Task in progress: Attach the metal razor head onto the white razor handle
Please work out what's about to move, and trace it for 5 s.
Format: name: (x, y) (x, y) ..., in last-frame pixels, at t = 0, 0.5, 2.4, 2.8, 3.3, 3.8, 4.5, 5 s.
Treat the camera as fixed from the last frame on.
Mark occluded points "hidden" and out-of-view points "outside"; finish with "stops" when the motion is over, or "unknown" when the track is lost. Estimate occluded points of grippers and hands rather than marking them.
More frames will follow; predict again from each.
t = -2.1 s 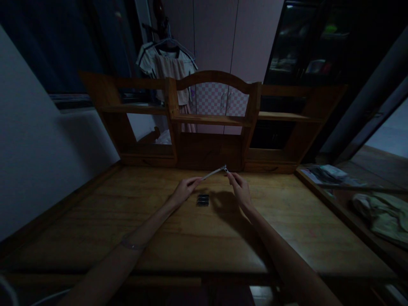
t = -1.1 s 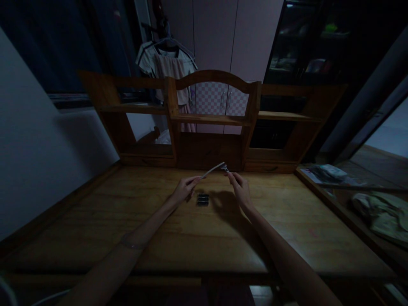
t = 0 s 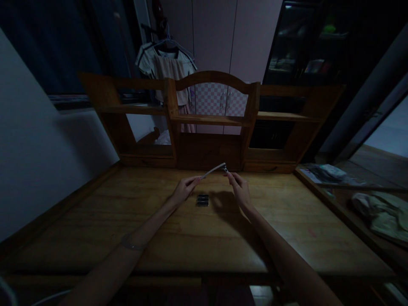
white toothbrush: (205, 176) hidden hidden (202, 172) (204, 175) (201, 174) (189, 185) (180, 213)

